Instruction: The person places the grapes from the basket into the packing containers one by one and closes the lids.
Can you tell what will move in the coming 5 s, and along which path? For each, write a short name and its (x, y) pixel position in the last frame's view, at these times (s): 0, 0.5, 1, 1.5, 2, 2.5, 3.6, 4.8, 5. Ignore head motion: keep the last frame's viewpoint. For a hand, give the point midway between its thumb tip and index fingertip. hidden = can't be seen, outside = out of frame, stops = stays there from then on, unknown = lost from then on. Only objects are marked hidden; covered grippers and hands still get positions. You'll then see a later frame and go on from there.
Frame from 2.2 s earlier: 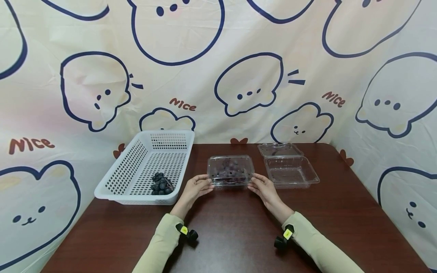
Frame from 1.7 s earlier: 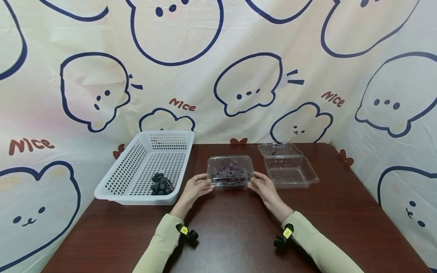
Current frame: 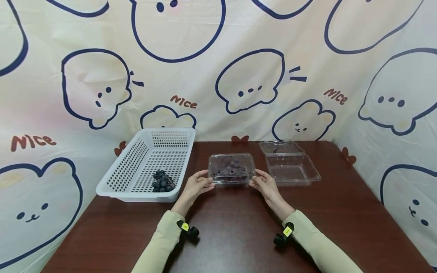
clear clamshell container of purple grapes: (231, 168) (231, 168) (232, 169) (232, 169) (231, 168) (231, 167) (224, 163) (217, 160) (217, 159)
left hand: (206, 175) (206, 174) (206, 174) (205, 174) (205, 170) (220, 170) (215, 168) (208, 163) (208, 163)
right hand: (250, 174) (250, 174) (250, 174) (249, 172) (244, 172) (237, 172) (227, 169) (220, 164) (219, 164)

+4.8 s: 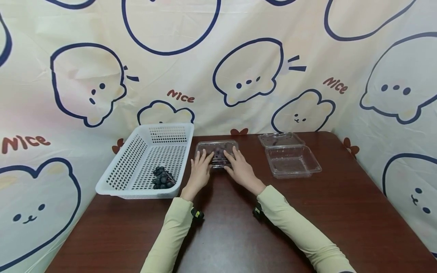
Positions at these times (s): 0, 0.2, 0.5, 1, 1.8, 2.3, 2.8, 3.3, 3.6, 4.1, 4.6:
left hand: (208, 159) (208, 158) (207, 157) (208, 157) (210, 157) (210, 153) (207, 153) (204, 153) (202, 153) (198, 153) (190, 155)
right hand: (220, 159) (219, 159) (219, 158) (219, 158) (224, 157) (232, 154) (240, 150) unknown

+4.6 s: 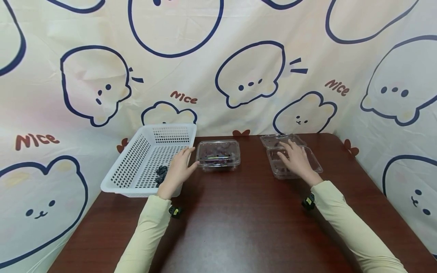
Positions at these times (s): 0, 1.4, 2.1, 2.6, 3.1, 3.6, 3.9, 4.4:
clear clamshell container with hinged lid: (291, 156) (291, 156) (290, 156) (289, 156) (288, 156) (285, 156) (283, 156) (280, 156)
left hand: (192, 154) (179, 160) (175, 172) (173, 179) (172, 179) (170, 176) (170, 173) (166, 165)
right hand: (275, 148) (295, 150) (295, 150) unknown

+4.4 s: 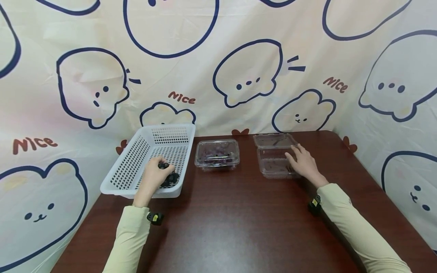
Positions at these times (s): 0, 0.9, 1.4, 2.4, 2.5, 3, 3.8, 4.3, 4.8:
bunch of black grapes: (167, 174) (163, 165) (165, 161) (178, 154) (178, 154) (188, 154) (200, 154) (210, 154) (222, 153)
left hand: (165, 166) (159, 157) (161, 153) (175, 147) (177, 147) (187, 146) (199, 147) (209, 147) (220, 146)

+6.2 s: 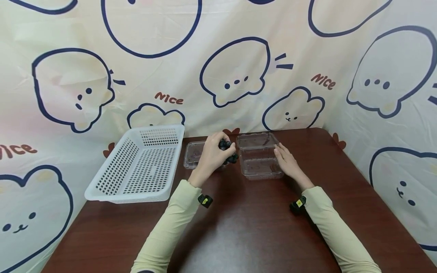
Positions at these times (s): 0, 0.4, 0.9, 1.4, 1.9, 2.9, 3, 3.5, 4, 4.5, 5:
bunch of black grapes: (227, 152) (231, 152) (238, 152) (246, 153) (250, 154) (255, 155) (255, 156) (256, 159) (259, 162) stops
left hand: (227, 145) (232, 146) (238, 145) (245, 146) (250, 146) (254, 149) (254, 149) (256, 152) (260, 156) (263, 159) (264, 158)

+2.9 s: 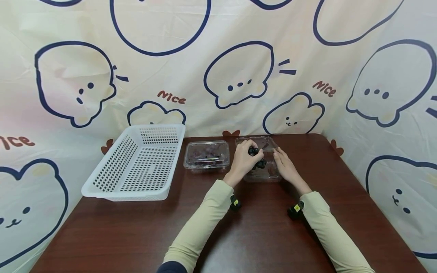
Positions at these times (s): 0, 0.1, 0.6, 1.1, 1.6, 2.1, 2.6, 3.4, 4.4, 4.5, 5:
bunch of black grapes: (256, 158) (256, 158) (257, 161) (260, 164) (261, 166) stops
left hand: (256, 151) (256, 151) (257, 155) (260, 159) (263, 161) (265, 160) (262, 159) (260, 167) (268, 165) (269, 165) (270, 163)

